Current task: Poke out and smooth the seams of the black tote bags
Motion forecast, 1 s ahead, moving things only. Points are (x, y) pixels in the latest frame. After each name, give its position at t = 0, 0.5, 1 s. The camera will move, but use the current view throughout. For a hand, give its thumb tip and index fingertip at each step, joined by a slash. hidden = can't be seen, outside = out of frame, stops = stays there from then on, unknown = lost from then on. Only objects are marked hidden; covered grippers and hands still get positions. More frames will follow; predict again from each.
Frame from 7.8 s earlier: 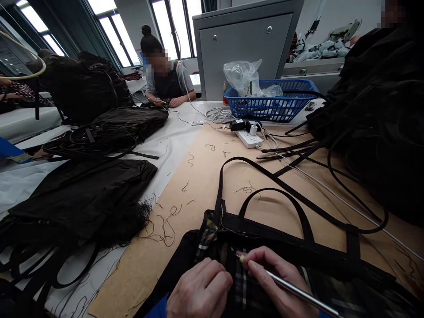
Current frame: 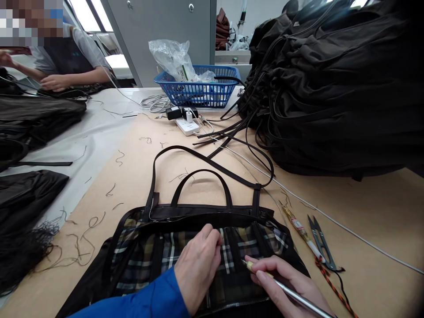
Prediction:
black tote bag with plaid lining: (199, 265) (194, 256) (192, 253)
silver pen-shaped tool with pointed tip: (288, 292) (274, 251) (269, 250)
left hand: (215, 246)/(223, 252) (217, 234)/(224, 240) (218, 230)/(224, 236)
right hand: (259, 271)/(253, 276) (241, 230)/(238, 236) (239, 234)/(237, 244)

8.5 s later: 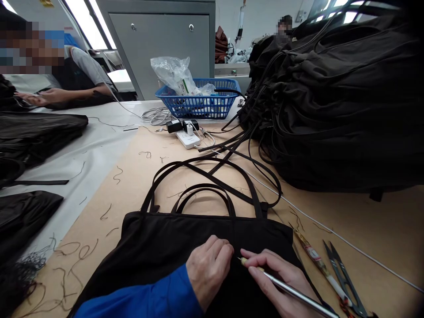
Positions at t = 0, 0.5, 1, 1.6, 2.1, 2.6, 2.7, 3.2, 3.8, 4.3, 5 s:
silver pen-shaped tool with pointed tip: (286, 287) (286, 288) (284, 287) (283, 287) (283, 287) (284, 288) (284, 288) (295, 279) (279, 280) (278, 281) (285, 274)
left hand: (226, 250)/(235, 256) (226, 254)/(234, 259) (225, 254)/(234, 261) (225, 255)/(234, 261) (226, 255)/(235, 260) (226, 253)/(235, 257) (226, 252)/(235, 256) (212, 239)/(218, 248) (207, 227)/(212, 229) (207, 227)/(211, 230) (213, 218)/(223, 209)
right hand: (251, 266)/(245, 272) (251, 266)/(244, 269) (252, 267)/(245, 270) (249, 267)/(243, 269) (249, 268)/(243, 268) (249, 269)/(243, 269) (250, 268)/(244, 269) (257, 253)/(253, 260) (249, 259)/(250, 273) (248, 262)/(247, 275) (254, 253)/(254, 265)

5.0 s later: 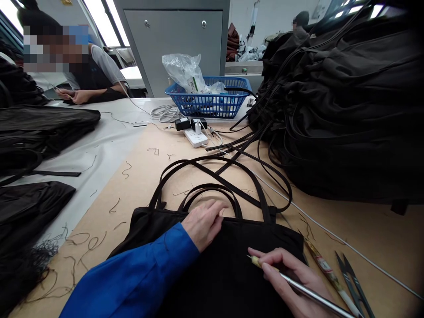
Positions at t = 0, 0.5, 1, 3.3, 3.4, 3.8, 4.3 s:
black tote bag with plaid lining: (212, 269) (208, 257) (208, 255) (221, 277) (225, 278) (216, 282) (211, 272)
silver pen-shaped tool with pointed tip: (297, 285) (287, 244) (283, 246) hidden (296, 252) (214, 274) (213, 273)
left hand: (220, 219)/(231, 211) (236, 220)/(237, 224) (237, 219)/(237, 227) (134, 273)/(136, 246) (141, 282)/(141, 254) (174, 256)/(179, 259) (170, 258)/(174, 270)
right hand: (263, 259)/(262, 272) (253, 224)/(253, 235) (252, 227)/(249, 234) unknown

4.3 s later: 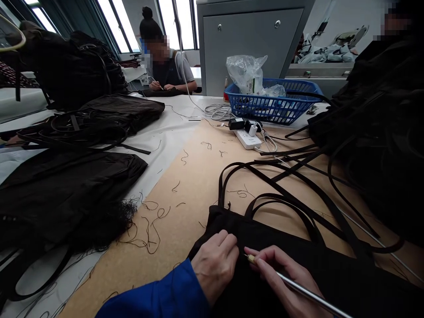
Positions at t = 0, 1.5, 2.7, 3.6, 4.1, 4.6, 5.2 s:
black tote bag with plaid lining: (282, 281) (279, 277) (271, 257) (265, 253) (262, 251) (262, 251) (250, 242)
silver pen-shaped tool with pointed tip: (293, 284) (284, 284) (285, 233) (281, 233) (285, 232) (306, 228) (269, 211)
left hand: (234, 248)/(235, 261) (233, 247)/(239, 259) (239, 215)/(240, 221) (239, 216)/(242, 220) (230, 200)/(234, 204) (159, 177)/(165, 171) (212, 206)/(222, 206)
right hand: (256, 259)/(255, 271) (252, 261)/(250, 273) (253, 217)/(252, 228) (251, 219)/(250, 228) (253, 218)/(252, 226) (267, 209)/(262, 216) (237, 197)/(237, 207)

